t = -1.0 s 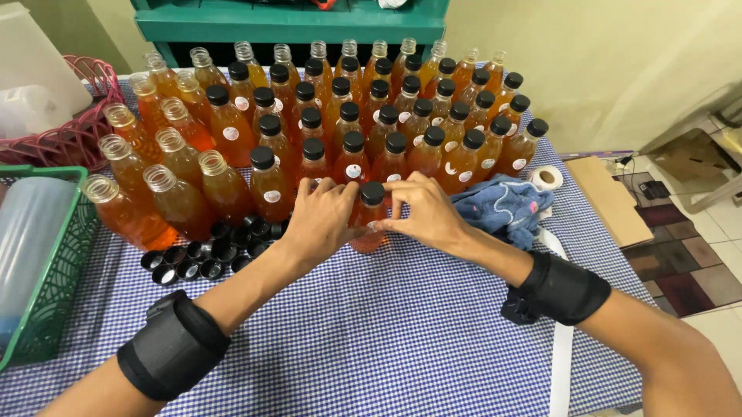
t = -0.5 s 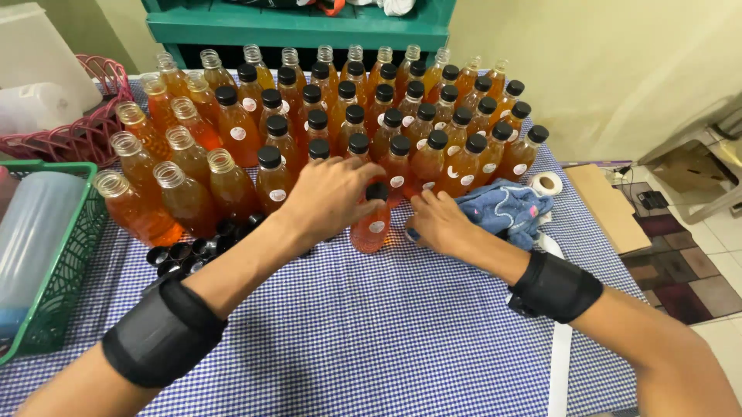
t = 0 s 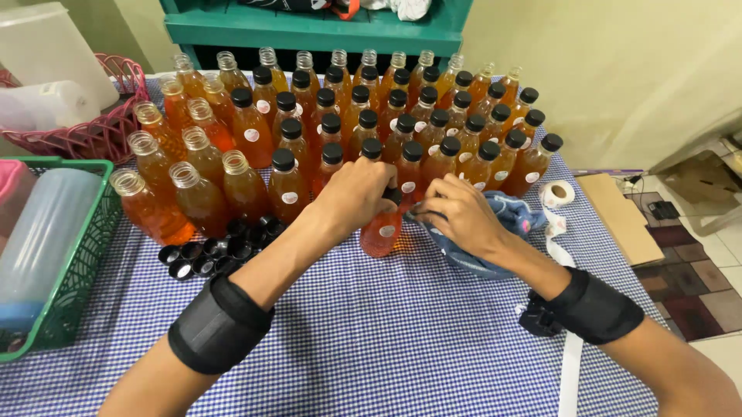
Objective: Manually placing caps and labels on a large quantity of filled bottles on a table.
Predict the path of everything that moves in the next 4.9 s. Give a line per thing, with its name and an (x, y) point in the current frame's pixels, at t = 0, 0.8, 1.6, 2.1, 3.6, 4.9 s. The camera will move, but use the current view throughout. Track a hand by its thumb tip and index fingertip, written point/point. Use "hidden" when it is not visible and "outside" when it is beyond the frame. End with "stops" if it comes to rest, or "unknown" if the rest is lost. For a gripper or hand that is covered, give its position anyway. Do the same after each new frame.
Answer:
blue denim cloth: (487, 236) (473, 244) (471, 244) (474, 236) stops
right hand: (424, 224)/(418, 216) (412, 231)/(413, 227) (410, 226)/(407, 213) (412, 220)/(412, 209) (412, 219)/(411, 207) (409, 224)/(412, 215)

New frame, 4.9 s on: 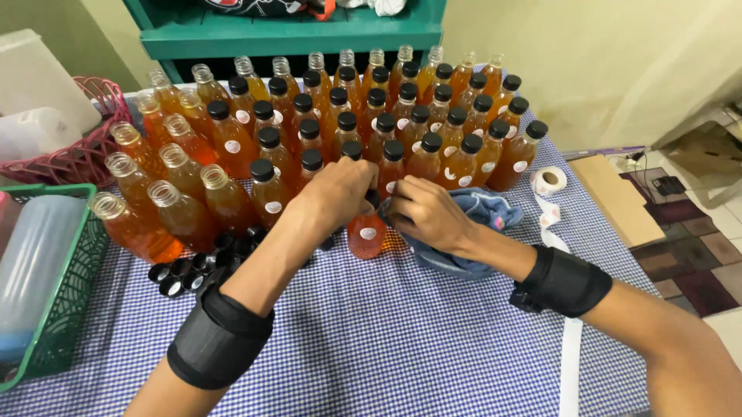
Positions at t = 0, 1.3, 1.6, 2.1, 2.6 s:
left hand: (366, 212)/(366, 188) (359, 214)/(362, 188) (359, 211)/(364, 188) (360, 192)/(362, 184) (362, 205)/(360, 189)

